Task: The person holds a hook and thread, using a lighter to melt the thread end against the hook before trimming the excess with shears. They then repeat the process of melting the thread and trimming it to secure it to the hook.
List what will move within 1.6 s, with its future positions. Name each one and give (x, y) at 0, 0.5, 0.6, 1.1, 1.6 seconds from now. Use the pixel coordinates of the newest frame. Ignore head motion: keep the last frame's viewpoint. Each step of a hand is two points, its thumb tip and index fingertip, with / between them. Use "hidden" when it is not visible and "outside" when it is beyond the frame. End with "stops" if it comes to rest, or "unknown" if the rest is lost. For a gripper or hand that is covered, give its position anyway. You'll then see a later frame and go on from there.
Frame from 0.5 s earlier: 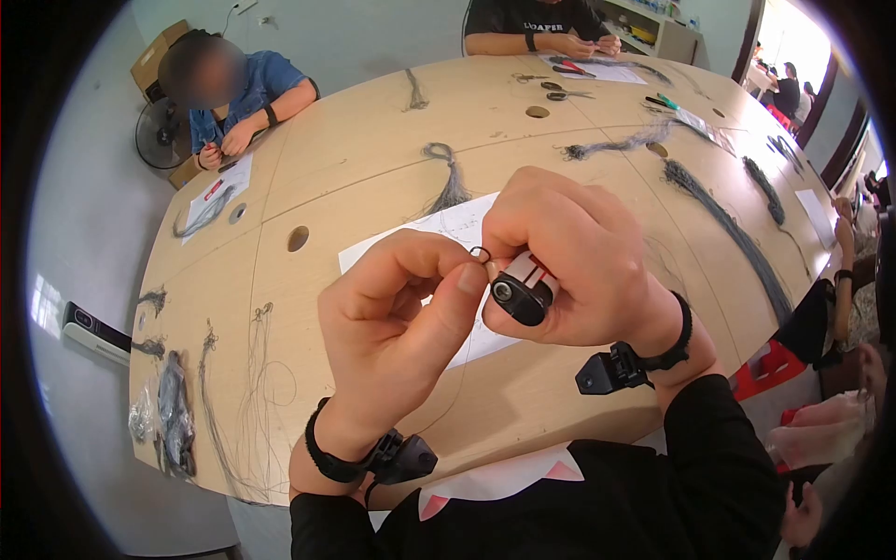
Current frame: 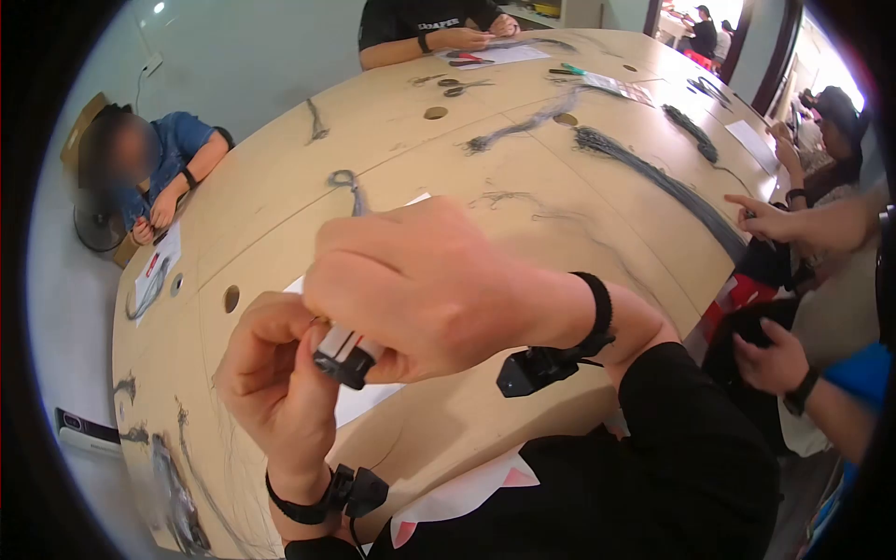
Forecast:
small fishing hook with thread: (316, 321) (301, 330) (295, 333) hidden hidden
left hand: (320, 331)/(315, 326) (298, 331)/(306, 332) (296, 332)/(305, 334) (291, 341)/(287, 322) (299, 339)/(290, 319)
right hand: (336, 315)/(347, 301) (350, 335)/(343, 309) (350, 343)/(352, 312) (354, 340)/(362, 309) (353, 334)/(366, 308)

